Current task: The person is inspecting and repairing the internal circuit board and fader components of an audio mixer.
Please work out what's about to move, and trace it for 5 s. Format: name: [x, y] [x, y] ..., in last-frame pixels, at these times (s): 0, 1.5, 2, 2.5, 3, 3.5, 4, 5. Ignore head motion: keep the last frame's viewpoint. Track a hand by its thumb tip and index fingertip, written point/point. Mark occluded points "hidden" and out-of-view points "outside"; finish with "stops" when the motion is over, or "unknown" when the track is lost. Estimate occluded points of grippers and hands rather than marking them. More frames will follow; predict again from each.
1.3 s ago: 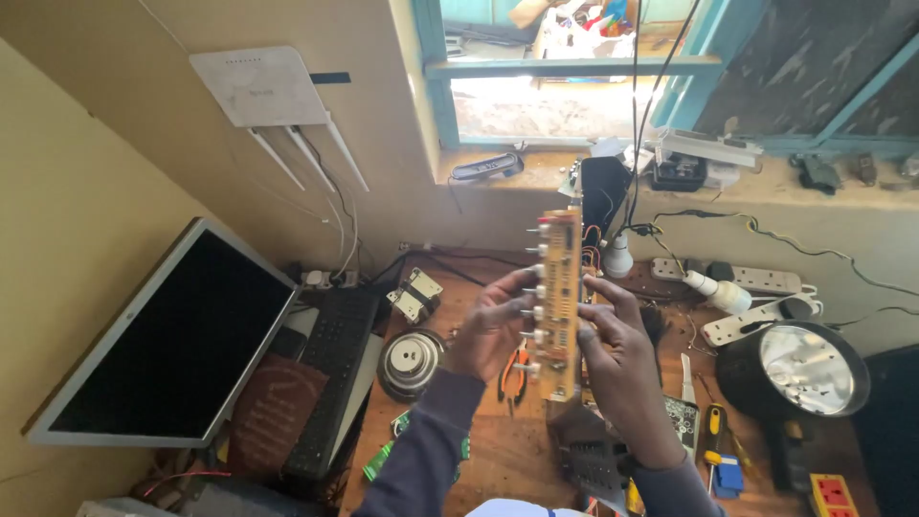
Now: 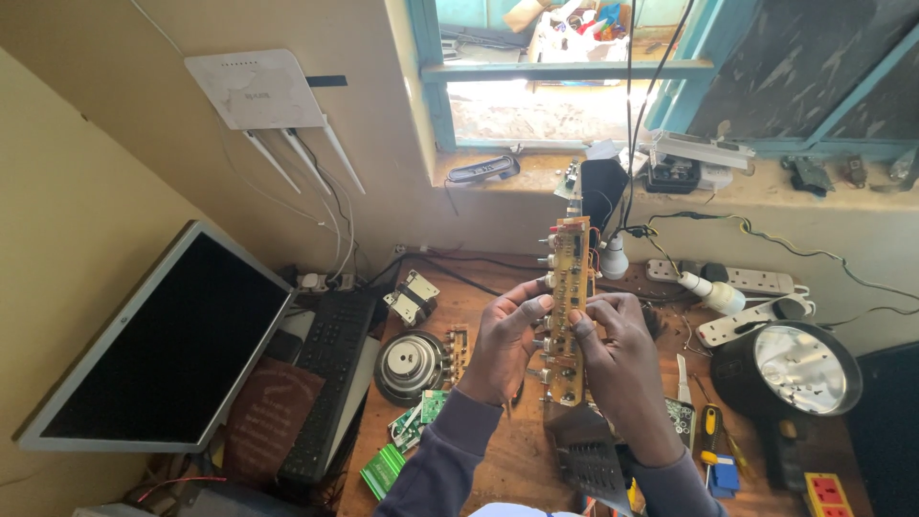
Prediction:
long tan circuit board with potentiometers: [569, 310] [577, 310] [581, 311] [583, 311] [620, 300] [628, 310] [647, 296] [644, 299]
black audio mixer panel with metal shafts: [584, 345] [584, 345] [584, 345] [584, 345] [573, 340] [613, 328] [671, 330] [663, 333]
left hand: [550, 299]/[562, 280] [548, 379]/[546, 353] [542, 367]/[546, 364] [548, 369]/[547, 365] [574, 338]/[564, 297] [584, 341]/[557, 284] [633, 362]/[616, 331] [627, 356]/[617, 362]
right hand: [576, 314]/[569, 323] [590, 313]/[576, 322] [595, 312]/[578, 323] [595, 313]/[579, 320] [635, 306]/[617, 309] [633, 310]/[622, 318] [657, 298]/[634, 308] [648, 299]/[638, 310]

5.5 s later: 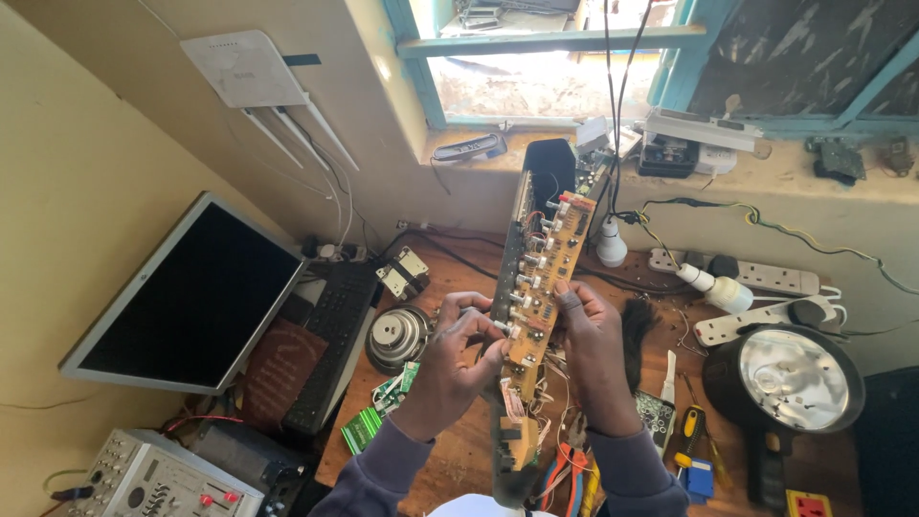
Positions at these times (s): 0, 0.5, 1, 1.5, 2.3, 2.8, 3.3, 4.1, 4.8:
long tan circuit board with potentiometers: [550, 283] [559, 288] [539, 318] [529, 310] [527, 319] [542, 323] [537, 324] [529, 316] [527, 318]
left hand: [505, 345]/[497, 348] [497, 351]/[489, 320] [496, 346]/[497, 301] stops
right hand: [559, 287]/[546, 302] [568, 291]/[553, 307] [545, 320]/[533, 335] [535, 315]/[541, 344] [535, 320]/[533, 342] [554, 323]/[544, 342] [545, 316]/[556, 346] [534, 314]/[533, 337] [531, 317]/[535, 342]

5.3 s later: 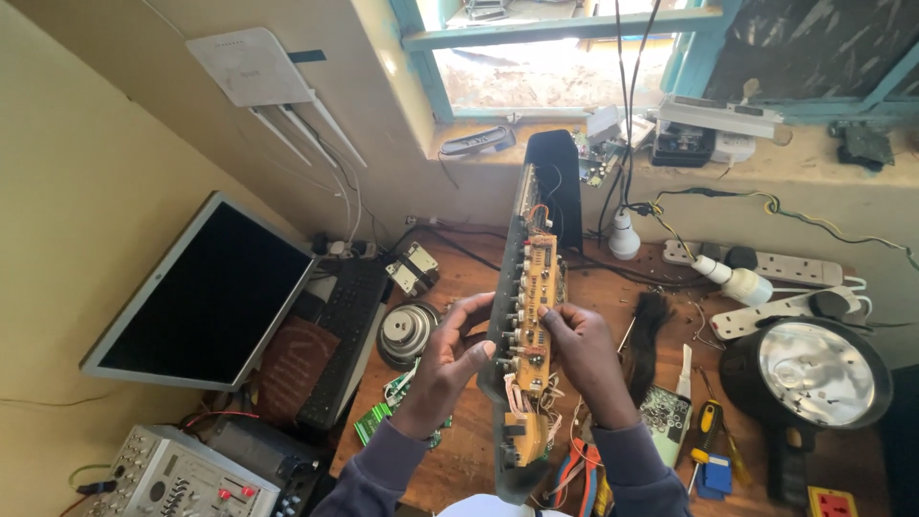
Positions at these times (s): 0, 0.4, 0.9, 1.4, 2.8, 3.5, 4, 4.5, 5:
black audio mixer panel with metal shafts: [510, 314] [511, 314] [508, 312] [526, 314] stops
left hand: [493, 341]/[501, 297] [492, 347]/[503, 296] [491, 352]/[496, 294] [498, 358]/[510, 298] [528, 262]/[532, 265] stops
right hand: [541, 309]/[541, 337] [544, 313]/[538, 332] [535, 329]/[527, 328] [544, 346]/[552, 323] [549, 301]/[556, 286] [665, 429]/[669, 416] [662, 423]/[668, 415] [661, 425]/[670, 416] [659, 425]/[664, 422]

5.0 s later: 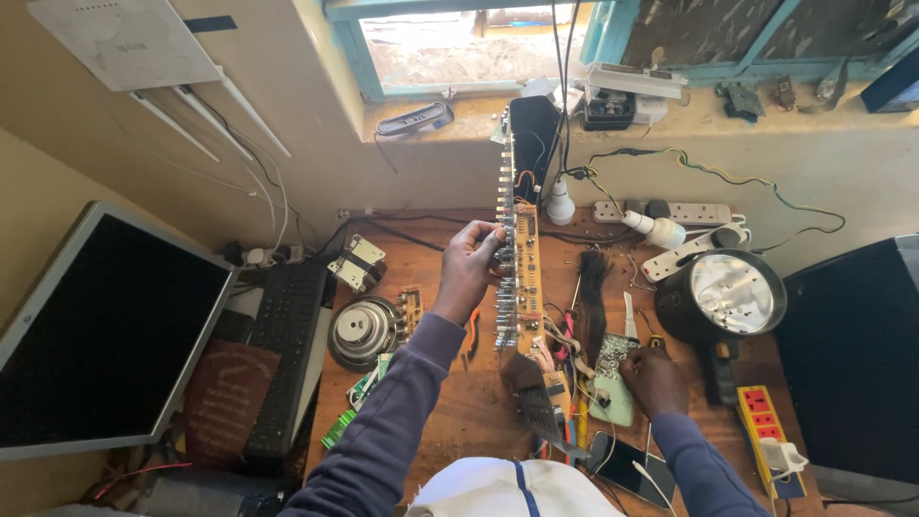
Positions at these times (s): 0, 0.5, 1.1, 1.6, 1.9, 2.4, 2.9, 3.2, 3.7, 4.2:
left hand: [501, 232]/[505, 235] [499, 232]/[504, 236] [499, 230]/[502, 232] [493, 238]/[496, 216] [502, 217]/[505, 208] [516, 225]/[520, 221] [520, 224]/[516, 219] [472, 234]/[475, 230] [490, 288]/[489, 284] [487, 212]/[486, 206]
right hand: [625, 367]/[628, 362] [639, 329]/[637, 326] [531, 210]/[533, 207] [516, 222]/[520, 218] [518, 220]/[520, 215] [527, 225]/[529, 211] [527, 232]/[539, 206] [526, 240]/[546, 214] [502, 246]/[520, 224] [472, 268]/[495, 227]

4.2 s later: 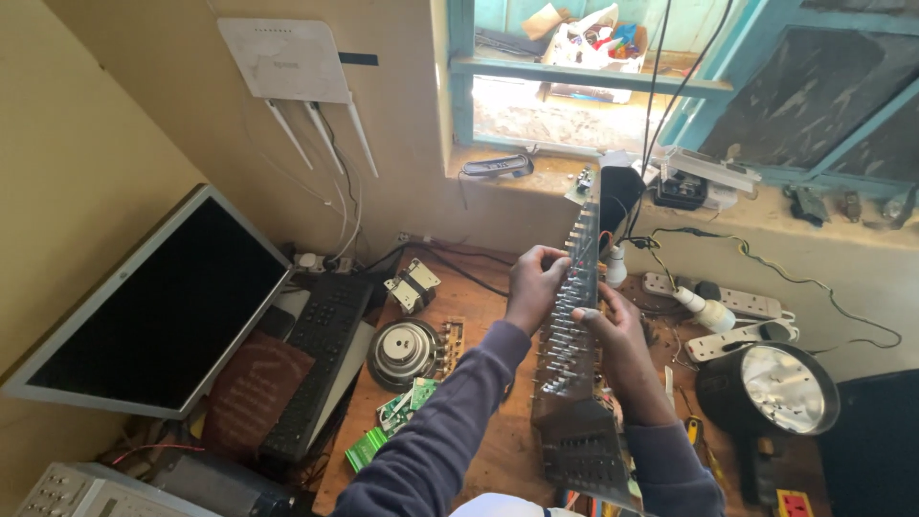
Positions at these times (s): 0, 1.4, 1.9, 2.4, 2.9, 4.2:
left hand: [567, 262]/[565, 257] [573, 274]/[566, 258] [574, 270]/[565, 249] [556, 274]/[550, 235] [565, 267]/[566, 265] [563, 273]/[565, 257]

